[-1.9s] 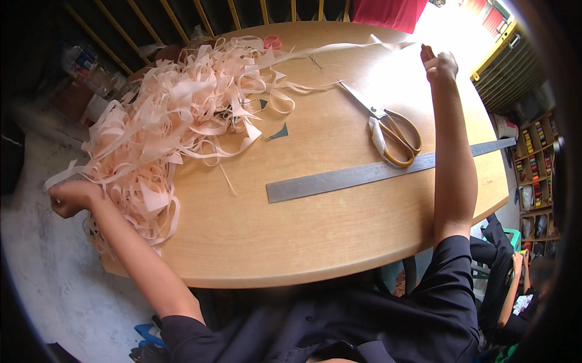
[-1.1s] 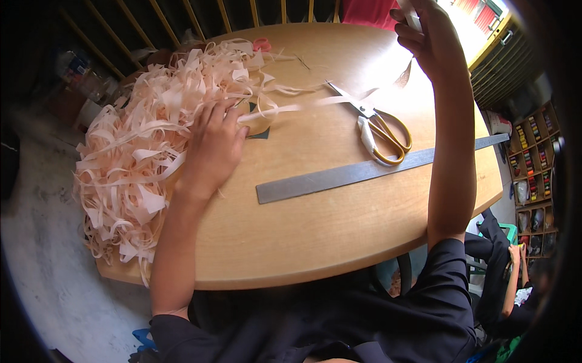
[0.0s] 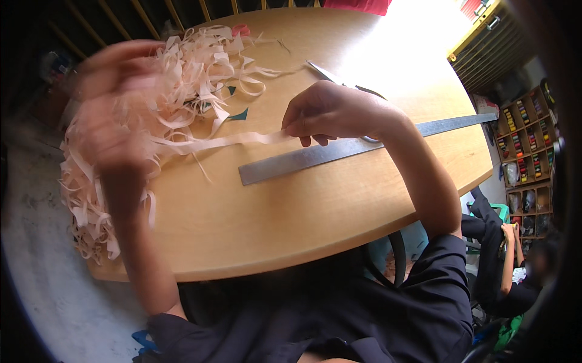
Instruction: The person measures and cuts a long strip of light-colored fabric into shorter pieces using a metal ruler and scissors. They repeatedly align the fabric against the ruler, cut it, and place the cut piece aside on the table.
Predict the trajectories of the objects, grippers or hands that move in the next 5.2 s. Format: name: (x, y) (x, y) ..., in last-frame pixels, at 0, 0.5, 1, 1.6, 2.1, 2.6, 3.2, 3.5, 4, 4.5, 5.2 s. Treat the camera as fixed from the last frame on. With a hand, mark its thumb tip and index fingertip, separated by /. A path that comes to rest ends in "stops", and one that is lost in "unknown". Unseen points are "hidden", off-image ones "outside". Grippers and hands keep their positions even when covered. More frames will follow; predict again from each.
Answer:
long pale pink fabric strip: (223, 142) (262, 170) (201, 179) (256, 174) (259, 173) (259, 173) (258, 171) (260, 170) (300, 164) (266, 173) (264, 173)
left hand: (134, 105)/(132, 77) (233, 171)/(226, 171) (295, 193)/(294, 164) (305, 211)/(315, 169) (305, 209)/(313, 166) (304, 209)/(312, 166) (304, 206)/(311, 164) (302, 207)/(315, 163) (294, 201)/(301, 159) (242, 178)/(233, 173) (235, 179)/(227, 183)
right hand: (291, 133)/(290, 136) (305, 151)/(309, 147) (300, 148)/(306, 144) (337, 111)/(336, 109) (331, 131)/(337, 128) (334, 138)/(337, 133) (331, 140)/(335, 134) (331, 145)/(336, 138) (323, 154)/(331, 145) stops

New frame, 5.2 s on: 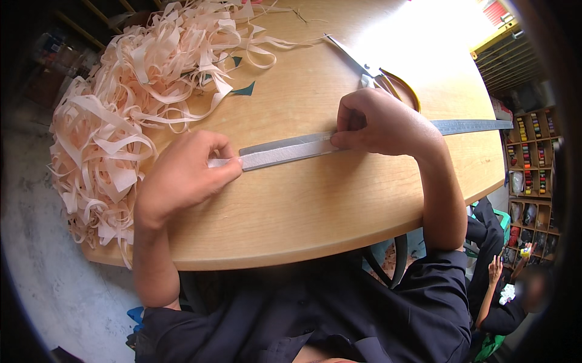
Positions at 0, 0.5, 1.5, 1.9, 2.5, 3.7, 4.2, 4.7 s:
large scissors with yellow, cloth-wrapped handles: (375, 75) (375, 75) (378, 76) (363, 54) (296, 140) (296, 121) (387, 54) (378, 59)
long pale pink fabric strip: (268, 157) (268, 157) (260, 130) (230, 81) (210, 71) (200, 78) (207, 112) (216, 116)
short pale pink fabric piece: hidden hidden hidden hidden hidden (239, 93) (241, 92) (251, 99)
left hand: (235, 162)/(226, 166) (237, 165)/(225, 165) (251, 134)/(248, 142) (213, 89)/(220, 95) (193, 81)/(202, 84) (199, 84)/(205, 89) (230, 110)/(223, 102) (230, 116)/(231, 107)
right hand: (338, 141)/(348, 134) (339, 141)/(349, 133) (384, 92)/(399, 89) (337, 81)/(342, 80) (281, 153)/(301, 188) (289, 153)/(318, 153) (390, 65)/(400, 71) (379, 69)/(389, 69)

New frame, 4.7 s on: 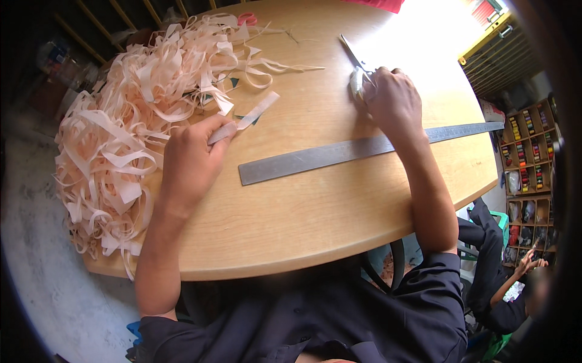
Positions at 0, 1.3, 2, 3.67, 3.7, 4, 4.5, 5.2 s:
long pale pink fabric strip: (216, 134) (258, 131) (277, 139) (271, 169) (272, 169) (275, 167) (268, 162) (266, 165)
left hand: (228, 134)/(230, 125) (253, 141)/(257, 152) (271, 148)/(276, 156) (241, 180)/(234, 184) (242, 181)/(234, 185) (243, 181)/(233, 184) (225, 158)/(210, 144) (296, 201)/(305, 167)
right hand: (368, 84)/(377, 83) (410, 267)/(413, 273) (478, 195)/(477, 201) (321, 151)/(330, 149) (320, 150)/(330, 148) (323, 135)/(328, 134) (325, 151)/(326, 145) (339, 128)/(344, 128)

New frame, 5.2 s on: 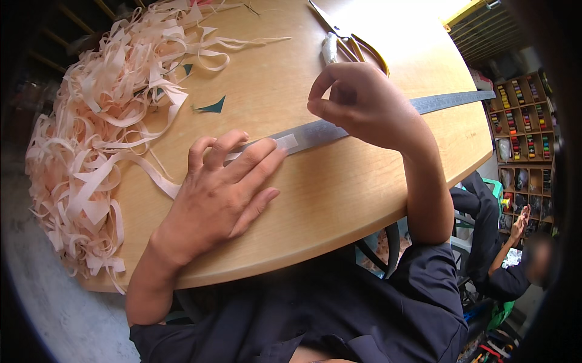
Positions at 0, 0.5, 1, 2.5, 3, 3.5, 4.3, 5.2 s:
large scissors with yellow, cloth-wrapped handles: (344, 38) (344, 38) (344, 38) (344, 38) (344, 38) (344, 38) (346, 41) (245, 110)
long pale pink fabric strip: (232, 157) (238, 156) (247, 158) (235, 161) (237, 163) (236, 162) (227, 147) (161, 98)
left hand: (271, 193)/(277, 154) (276, 191)/(286, 151) (218, 183)/(210, 159) (204, 170)/(197, 173) (203, 175)/(192, 177) (200, 174)/(189, 178) (215, 157)/(207, 161) (157, 108)/(161, 115)
right hand: (313, 105)/(319, 103) (308, 125)/(313, 117) (303, 138)/(308, 122) (304, 135)/(313, 120) (304, 135)/(312, 120) (307, 138)/(316, 123) (355, 60)/(368, 63) (296, 174)/(277, 119)

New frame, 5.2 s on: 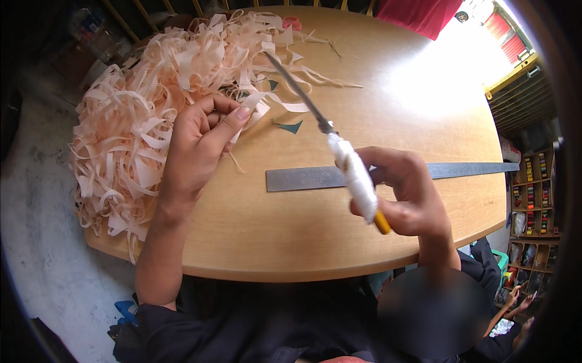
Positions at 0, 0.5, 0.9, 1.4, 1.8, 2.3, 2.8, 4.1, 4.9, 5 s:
large scissors with yellow, cloth-wrapped handles: (334, 141) (336, 173) (330, 175) (329, 173) (327, 173) (331, 172) (334, 163) (387, 121) stops
long pale pink fabric strip: (251, 103) (252, 102) (244, 141) (244, 144) (243, 145) (244, 142) (249, 139) (278, 153) (275, 152) (270, 146)
short pale pink fabric piece: hidden hidden hidden (288, 114) (286, 123) (285, 124) (271, 131) (283, 129) (399, 111) (523, 135)
left hand: (247, 110)/(246, 116) (244, 110)/(245, 116) (254, 116)/(256, 124) (255, 117)/(257, 123) (255, 118)/(256, 125) (256, 113)/(259, 119) (253, 117)/(260, 126) (287, 142)/(292, 142) (284, 140)/(299, 141) (280, 133)/(294, 135)
right hand: (351, 201)/(343, 154) (363, 228)/(346, 208) (353, 219)/(338, 206) (348, 205)/(338, 198) (343, 219)/(336, 195) (343, 215)/(336, 190) (344, 202)/(335, 174) (396, 136)/(402, 129) (413, 130)/(423, 110) (510, 147)/(509, 129)

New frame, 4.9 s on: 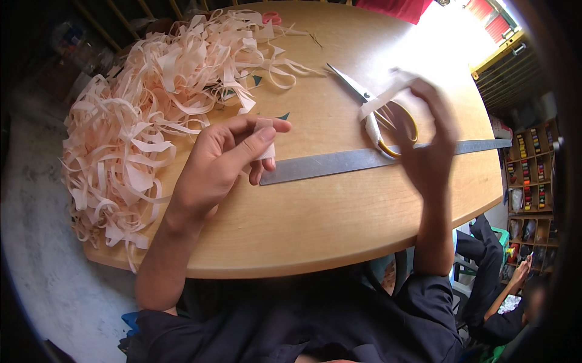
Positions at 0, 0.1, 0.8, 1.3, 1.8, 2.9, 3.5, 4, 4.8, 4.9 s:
long pale pink fabric strip: (265, 145) (259, 140) (271, 143) (291, 153) (289, 142) (303, 152) (230, 167) (238, 171) stops
short pale pink fabric piece: (386, 94) (512, 109) hidden hidden hidden hidden hidden hidden hidden hidden
left hand: (272, 132)/(287, 132) (268, 125)/(282, 126) (265, 140)/(278, 132) (287, 153)/(287, 153) (246, 172)/(236, 169) (281, 172)/(298, 146) (300, 206)/(313, 175) (310, 207)/(330, 175) (311, 206)/(337, 173) (315, 205)/(334, 174)
right hand: (401, 112)/(409, 91) (501, 122)/(497, 104) (425, 270)/(430, 272) (371, 143)/(373, 129) (357, 118)/(355, 121) (339, 134)/(334, 135) (368, 107)/(370, 100) (361, 125)/(365, 120) (357, 147)/(361, 141) (355, 150)/(360, 144)

